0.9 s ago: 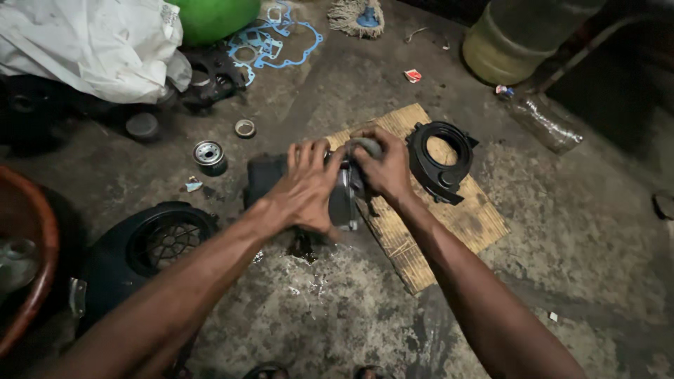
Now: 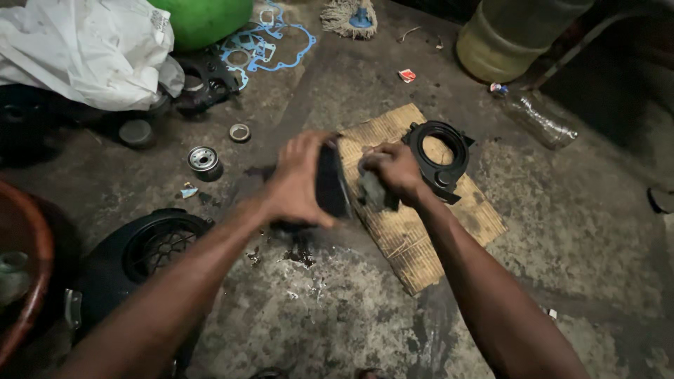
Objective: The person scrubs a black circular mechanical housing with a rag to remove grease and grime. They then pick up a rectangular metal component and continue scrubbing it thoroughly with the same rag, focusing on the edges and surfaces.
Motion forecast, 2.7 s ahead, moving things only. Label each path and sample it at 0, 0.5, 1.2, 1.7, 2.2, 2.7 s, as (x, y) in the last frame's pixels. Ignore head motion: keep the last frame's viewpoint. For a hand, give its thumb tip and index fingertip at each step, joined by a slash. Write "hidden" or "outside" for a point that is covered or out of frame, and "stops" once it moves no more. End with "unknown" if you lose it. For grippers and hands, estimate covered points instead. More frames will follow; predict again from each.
black rectangular engine cover: (311, 187) (283, 204) (304, 214) (301, 218) (300, 218) (292, 218)
dirty grey rag: (375, 184) (368, 169) (357, 147) (282, 149) (295, 138) (286, 178)
left hand: (337, 228)/(326, 133) (235, 130)/(294, 130) (260, 146)/(318, 153) (250, 140)/(306, 147) (271, 135)/(318, 141) (271, 137)/(306, 141)
right hand: (370, 159)/(372, 162) (331, 131)/(318, 125) (354, 140)/(356, 130) (281, 160)/(276, 137) (283, 141)/(283, 118) (292, 181)/(275, 162)

